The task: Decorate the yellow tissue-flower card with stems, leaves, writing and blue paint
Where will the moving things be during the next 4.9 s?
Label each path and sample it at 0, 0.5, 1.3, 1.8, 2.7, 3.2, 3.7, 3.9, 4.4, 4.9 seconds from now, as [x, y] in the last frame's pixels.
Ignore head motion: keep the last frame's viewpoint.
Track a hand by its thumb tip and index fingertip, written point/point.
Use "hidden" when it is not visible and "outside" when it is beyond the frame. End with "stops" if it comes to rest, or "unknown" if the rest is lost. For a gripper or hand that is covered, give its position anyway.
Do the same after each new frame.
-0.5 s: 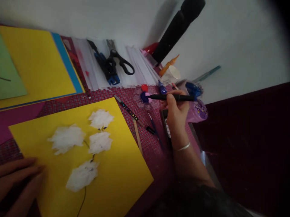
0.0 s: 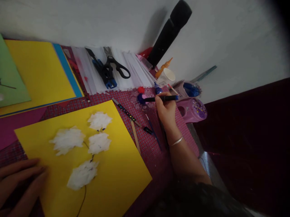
black marker with blue end: [160, 99] [149, 103] [122, 124] [122, 123] [182, 99] [161, 101] [161, 101] [165, 100] [124, 116] [113, 128]
right hand: [156, 96]/[157, 98] [152, 98]/[149, 104] [116, 123]/[118, 123] [115, 124]/[118, 124] [185, 91]/[180, 95] [157, 99]/[160, 100] [156, 100]/[157, 100] [164, 97]/[164, 98] [128, 109]/[131, 117] [112, 124]/[115, 123]

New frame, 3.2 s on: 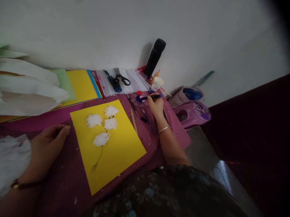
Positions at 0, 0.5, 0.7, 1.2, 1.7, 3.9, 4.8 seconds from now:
black marker with blue end: [151, 97] [152, 99] [154, 97] [126, 106] [119, 113] [151, 97] [118, 113]
left hand: [69, 128]/[69, 130] [74, 130]/[76, 130] [71, 127]/[74, 127] [102, 124]/[101, 117] [99, 118]/[99, 119] [98, 118]/[98, 119] [99, 121]/[101, 123]
right hand: [148, 96]/[150, 97] [149, 98]/[150, 98] [152, 94]/[153, 96] [128, 101]/[130, 107] [119, 110]/[121, 110] [147, 95]/[149, 96] [116, 111]/[118, 111]

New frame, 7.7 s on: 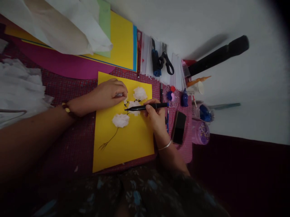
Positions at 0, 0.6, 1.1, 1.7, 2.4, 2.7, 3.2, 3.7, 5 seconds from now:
black marker with blue end: [147, 107] [148, 108] [190, 98] [188, 101] [189, 101] [186, 100] [161, 116] [152, 122] [151, 123]
left hand: [126, 96]/[125, 99] [126, 96]/[125, 99] [127, 97]/[125, 97] [127, 96]/[124, 97] [130, 111]/[123, 107] [134, 125]/[129, 121] [123, 128]/[129, 125] [121, 130]/[126, 129] [121, 130]/[125, 130]
right hand: [146, 104]/[146, 105] [146, 106]/[146, 106] [193, 97]/[190, 96] [188, 97]/[186, 99] [195, 99]/[190, 101] [193, 97]/[188, 98] [166, 113]/[162, 114] [151, 122]/[149, 120] [150, 121]/[147, 121]

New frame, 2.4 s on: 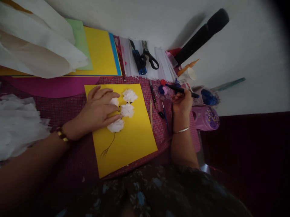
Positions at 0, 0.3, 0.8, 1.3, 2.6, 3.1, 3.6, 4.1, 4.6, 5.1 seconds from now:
black marker with blue end: [181, 90] [177, 90] [152, 113] [145, 121] [144, 122] [145, 120] [150, 116] [184, 96] [186, 97] [147, 121]
left hand: [122, 115]/[115, 113] [129, 128]/[124, 125] [119, 132]/[125, 129] [118, 135]/[123, 133] [118, 135]/[123, 133] [118, 135]/[122, 133] [117, 135]/[122, 134] [115, 135]/[121, 134] [118, 136]/[123, 135] [118, 135]/[121, 134]
right hand: [186, 87]/[182, 90] [182, 86]/[178, 88] [157, 109]/[153, 110] [142, 120]/[142, 119] [142, 120]/[140, 120] [142, 119]/[141, 119] [151, 112]/[148, 114] [181, 94]/[181, 93] [185, 95]/[184, 95] [144, 120]/[144, 119]

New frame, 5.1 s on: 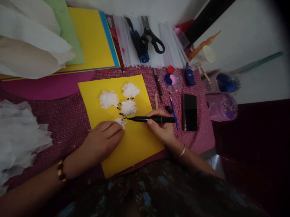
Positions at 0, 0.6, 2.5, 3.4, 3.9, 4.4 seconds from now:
black marker with blue end: [151, 119] [149, 119] [172, 123] [196, 83] [140, 120] [136, 120]
yellow card with white tissue flowers: [121, 122] [121, 122] [127, 115] [117, 100] [116, 101] [116, 103]
left hand: [121, 135]/[124, 133] [120, 135]/[124, 134] [105, 119]/[106, 114] [93, 108]/[95, 101] [93, 110]/[93, 108] [93, 111]/[97, 105]
right hand: [147, 119]/[148, 117] [144, 120]/[144, 118] [176, 118]/[177, 122] [188, 81]/[189, 80] [135, 123]/[135, 117] [131, 122]/[129, 118]

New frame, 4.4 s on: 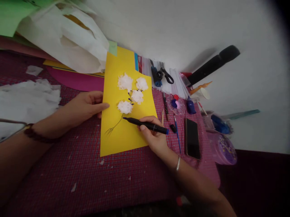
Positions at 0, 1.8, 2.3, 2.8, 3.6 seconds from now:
black marker with blue end: [146, 125] [149, 122] [200, 107] [193, 109] [147, 122]
right hand: [141, 125]/[140, 122] [145, 121]/[145, 119] [193, 103]/[193, 104] [187, 106]/[187, 106] [141, 122]/[140, 118]

